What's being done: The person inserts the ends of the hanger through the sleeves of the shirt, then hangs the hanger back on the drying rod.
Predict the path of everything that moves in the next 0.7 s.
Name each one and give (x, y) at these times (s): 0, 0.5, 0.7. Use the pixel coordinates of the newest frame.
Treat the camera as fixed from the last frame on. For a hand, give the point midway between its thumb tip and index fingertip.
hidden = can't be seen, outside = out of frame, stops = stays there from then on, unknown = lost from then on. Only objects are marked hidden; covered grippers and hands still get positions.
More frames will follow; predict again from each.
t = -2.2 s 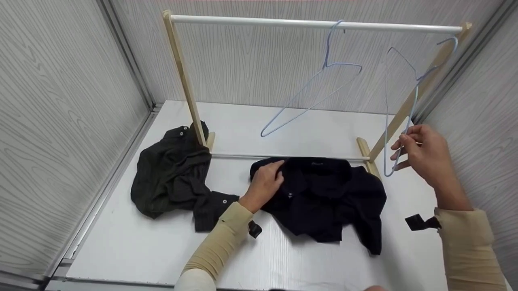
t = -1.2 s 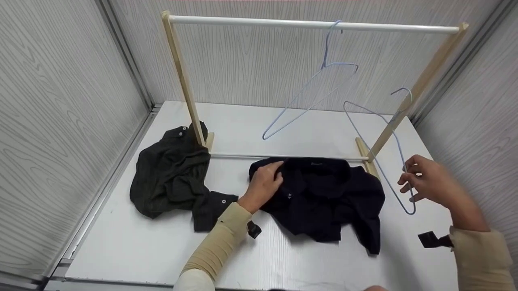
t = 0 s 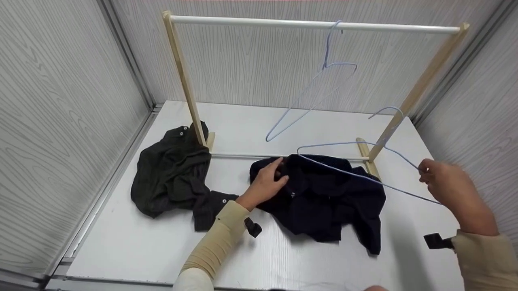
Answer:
light blue wire hanger: (372, 162) (353, 170) (344, 169)
right hand: (418, 174) (399, 174) (388, 174)

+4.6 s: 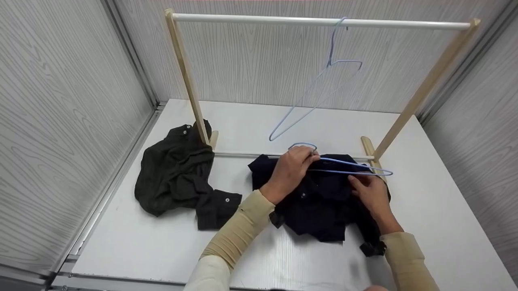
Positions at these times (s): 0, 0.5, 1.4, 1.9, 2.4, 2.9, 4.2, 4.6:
light blue wire hanger: hidden (315, 164) (311, 162) (308, 163) (307, 165) (305, 165) (327, 168) hidden

